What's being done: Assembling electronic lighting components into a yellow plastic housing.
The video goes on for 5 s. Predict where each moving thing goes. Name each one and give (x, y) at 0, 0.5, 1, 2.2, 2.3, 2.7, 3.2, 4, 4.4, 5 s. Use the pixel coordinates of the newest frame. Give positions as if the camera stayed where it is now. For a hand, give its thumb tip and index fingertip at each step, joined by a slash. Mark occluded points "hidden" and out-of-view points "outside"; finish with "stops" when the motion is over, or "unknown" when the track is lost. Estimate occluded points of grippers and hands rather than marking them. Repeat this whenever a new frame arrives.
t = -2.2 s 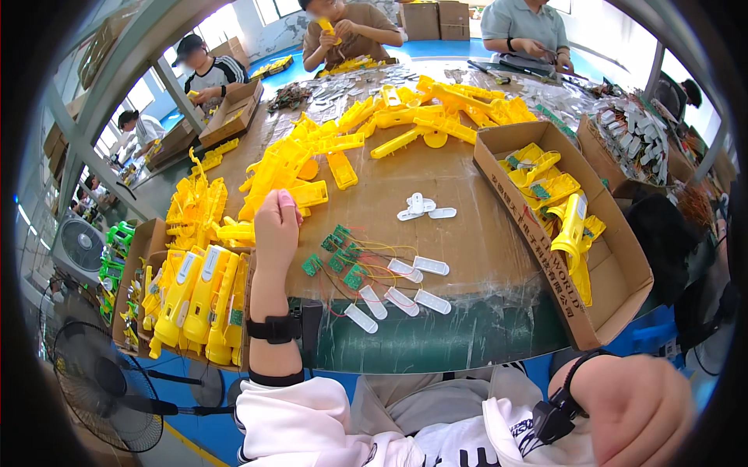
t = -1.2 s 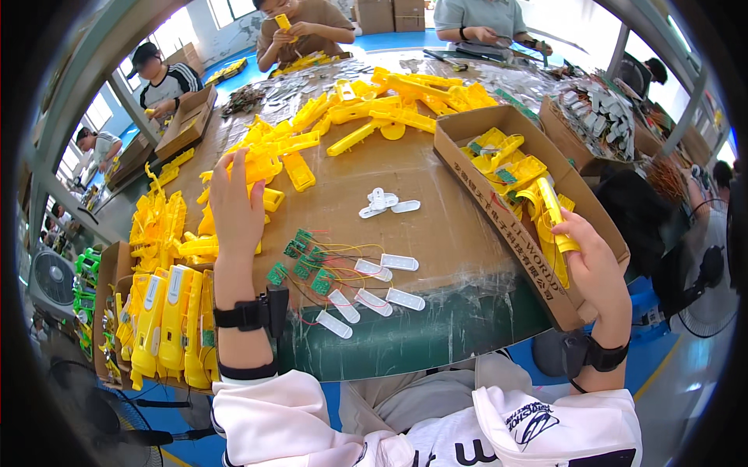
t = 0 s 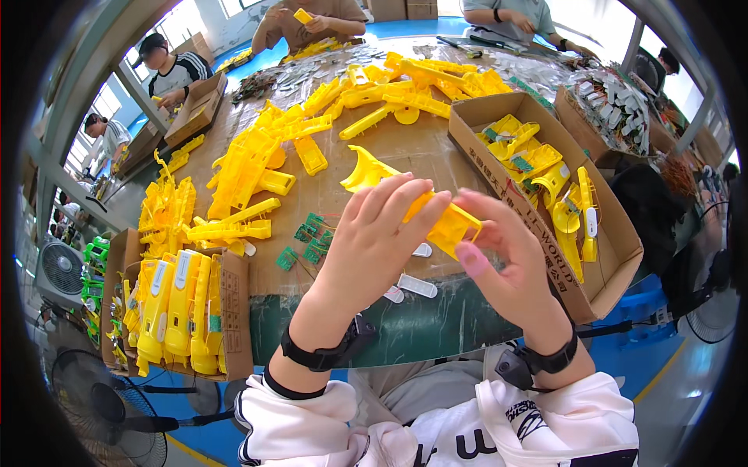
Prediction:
yellow plastic housing shell: (415, 203) (402, 183) (384, 205) (367, 217) (369, 220) (377, 224) (363, 222) (376, 225) (373, 215) (368, 216)
white oval switch cover: hidden hidden hidden (408, 221) (403, 225) (407, 233) (410, 218) (527, 249) hidden hidden
left hand: (413, 235)/(440, 194) (352, 202)/(360, 182) (340, 199)/(374, 182) (345, 210)/(387, 212) (348, 210)/(390, 212) (356, 212)/(394, 218) (405, 237)/(390, 216) (411, 245)/(396, 224) (406, 229)/(393, 216) (400, 223)/(385, 212)
right hand: (471, 248)/(474, 195) (457, 221)/(440, 218) (446, 226)/(436, 218) (421, 219)/(418, 208) (417, 228)/(406, 217) (409, 234)/(405, 226) (427, 215)/(418, 198) (551, 272)/(548, 262) unknown

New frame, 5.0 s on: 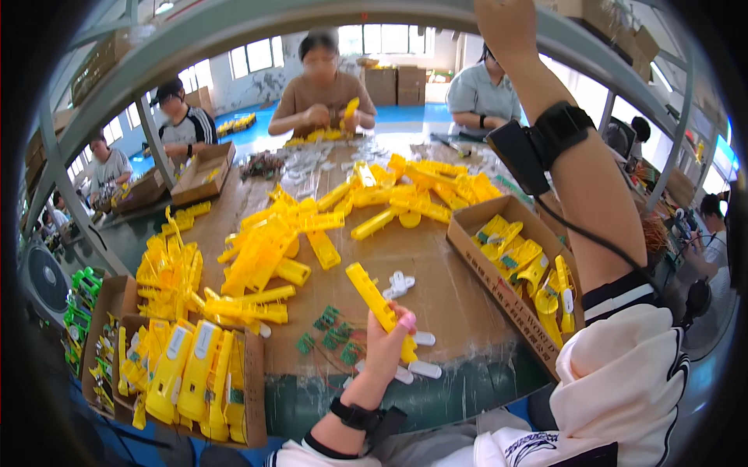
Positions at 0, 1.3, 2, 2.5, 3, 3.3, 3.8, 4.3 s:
white oval switch cover: hidden (411, 286) (425, 317) (423, 316) (415, 320) (406, 329) stops
left hand: (410, 317)/(396, 307) (357, 312)/(377, 301) (378, 318)/(400, 312) (368, 315)/(397, 308) (365, 316)/(396, 308) (374, 318)/(391, 300) (374, 320)/(379, 296) (402, 329)/(376, 294)
right hand: outside (418, 287)/(414, 270) (436, 316)/(432, 295) (424, 330)/(418, 307) (424, 325)/(419, 307) (419, 332)/(414, 322) stops

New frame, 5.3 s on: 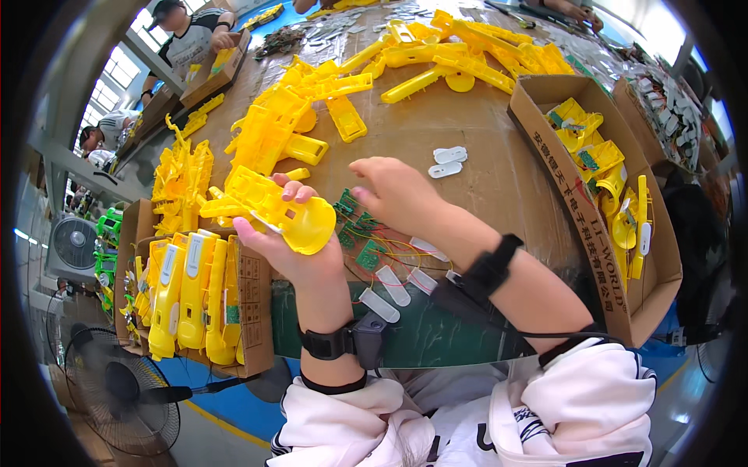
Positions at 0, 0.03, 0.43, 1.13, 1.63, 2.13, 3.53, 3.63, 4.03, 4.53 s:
yellow plastic housing shell: (278, 209) (285, 203) (302, 204) (397, 201) (400, 198) (390, 199) (417, 211) (415, 209) (424, 208) (436, 209)
white oval switch cover: (264, 223) (272, 216) (315, 222) (403, 234) (417, 248) (412, 249) (416, 227) (416, 226) (431, 235) (441, 245)
green circuit board with wired LED panel: hidden hidden (426, 141) (454, 213) (464, 217) (457, 218) (471, 228) (456, 236) (453, 237) (454, 246)
left hand: (237, 213)/(262, 176) (240, 209)/(266, 171) (301, 193)/(305, 167) (454, 228)/(420, 190) (461, 234)/(433, 194) (451, 232)/(424, 195) (388, 195)/(433, 190) (389, 197)/(430, 190) (407, 214)/(436, 199) (423, 223)/(447, 202)
right hand: (369, 194)/(368, 173) (361, 189)/(360, 168) (444, 150)/(439, 136) (488, 209)/(476, 191) (481, 216)/(479, 197) (478, 218)/(474, 201) (488, 219)/(473, 205) (477, 229)/(462, 215) (472, 232)/(464, 216) (467, 236)/(463, 225)

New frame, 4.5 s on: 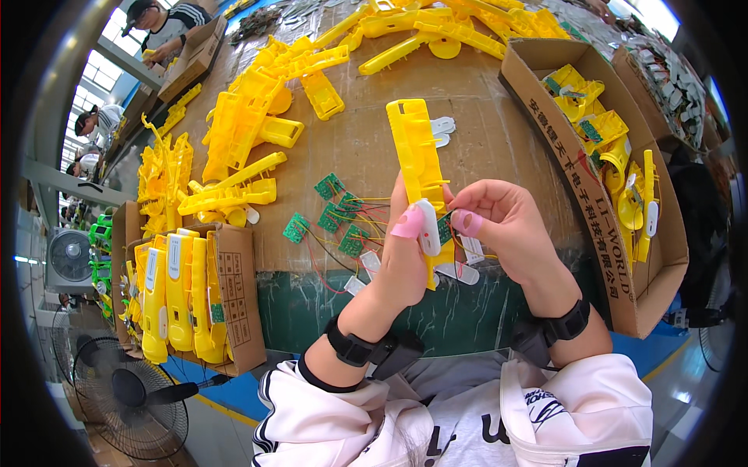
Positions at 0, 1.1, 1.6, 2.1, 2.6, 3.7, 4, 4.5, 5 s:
yellow plastic housing shell: (421, 187) (415, 164) (418, 168) (421, 170) (420, 172) (480, 154) (488, 162) (453, 154) (432, 158)
white oval switch cover: (428, 228) (407, 212) (412, 219) (410, 225) (409, 227) (441, 195) (441, 202) (420, 203) (410, 208)
green circuit board with wired LED panel: (443, 228) (437, 220) (439, 225) (440, 232) (438, 234) (453, 209) (454, 214) (444, 214) (434, 218)
left hand: (406, 204)/(433, 179) (441, 219)/(436, 173) (448, 221)/(434, 173) (443, 227)/(442, 186) (447, 232)/(439, 185) (448, 213)/(447, 177) stops
right hand: (457, 217)/(453, 204) (469, 217)/(460, 212) (460, 221)/(462, 226) (465, 232)/(452, 217) (462, 237)/(460, 222) (459, 207)/(464, 174) (461, 210)/(470, 179) (468, 217)/(456, 178) (464, 219)/(454, 182)

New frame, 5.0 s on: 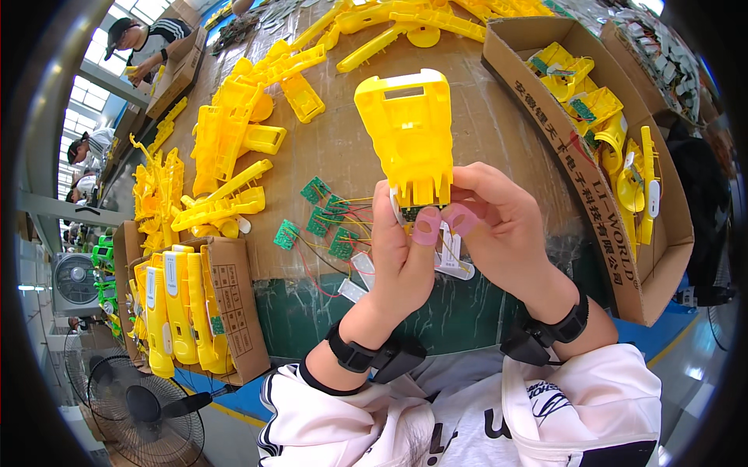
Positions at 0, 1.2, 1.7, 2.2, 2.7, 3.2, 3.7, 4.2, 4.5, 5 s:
yellow plastic housing shell: (414, 152) (364, 197) (290, 204) (359, 194) (426, 217) (424, 217) (433, 218) (441, 212) (435, 227) (423, 234)
white oval switch cover: (395, 207) (380, 250) (301, 225) (364, 220) (416, 261) (412, 260) (421, 268) (416, 266) (414, 273) (402, 277)
green circuit board with wired LED panel: (421, 215) (405, 240) (313, 208) (384, 219) (432, 264) (428, 262) (431, 271) (430, 271) (431, 276) (424, 281)
left hand: (431, 213)/(421, 181) (318, 196)/(381, 136) (233, 211)/(257, 166) (305, 171)/(347, 150) (417, 213)/(444, 178) (416, 211)/(434, 175) (433, 223)/(443, 174) (432, 224)/(456, 192) (434, 230)/(423, 164) (426, 235)/(426, 186)
right hand: (453, 214)/(438, 176) (438, 241)/(408, 209) (493, 232)/(454, 181) (525, 199)/(493, 136) (512, 159)/(483, 164) (508, 149)/(482, 153) (491, 178)/(474, 147) (489, 181)/(480, 151) (483, 177)/(474, 155) (468, 175)/(471, 166)

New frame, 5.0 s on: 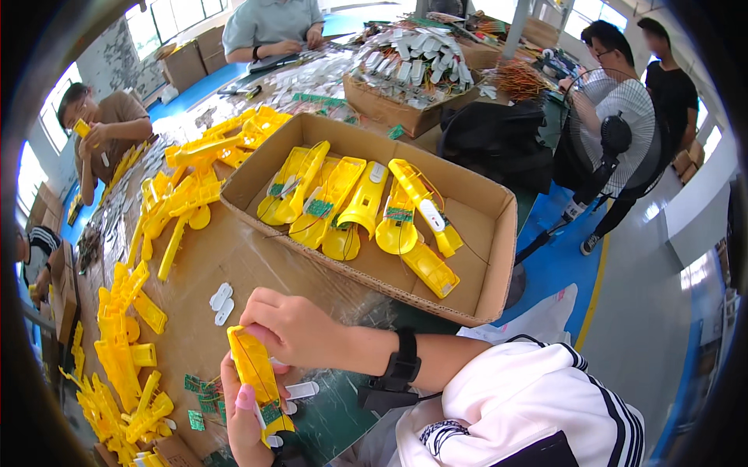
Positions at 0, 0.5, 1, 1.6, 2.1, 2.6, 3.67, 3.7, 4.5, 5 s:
yellow plastic housing shell: (258, 381) (253, 370) (290, 335) (387, 206) stops
green circuit board with wired LED panel: (271, 412) (266, 402) (291, 391) hidden hidden hidden hidden hidden hidden hidden
yellow plastic housing shell: (148, 312) (148, 312) (148, 312) (148, 312) (145, 304) (151, 324) (193, 371) (185, 371) (196, 370) (215, 357)
white oval switch cover: (224, 312) (224, 312) (224, 312) (224, 312) (224, 312) (224, 312) (224, 312) (224, 312) (225, 335) (241, 333)
left hand: (245, 387)/(244, 347) (241, 382)/(253, 362) (280, 343)/(300, 328) (283, 175)/(300, 198) (180, 309)/(159, 302) (164, 323)/(151, 327) (156, 360)/(179, 332) (156, 356)/(176, 332) (180, 368)/(187, 337) (204, 350)/(205, 325)
right hand: (253, 330)/(251, 324) (247, 332)/(239, 321) (353, 426)/(348, 422) (420, 394)/(423, 390) (376, 403)/(375, 398) (356, 407)/(355, 404) (262, 366)/(227, 354) (261, 366)/(226, 353) (234, 324)/(214, 311) (256, 328)/(251, 317)

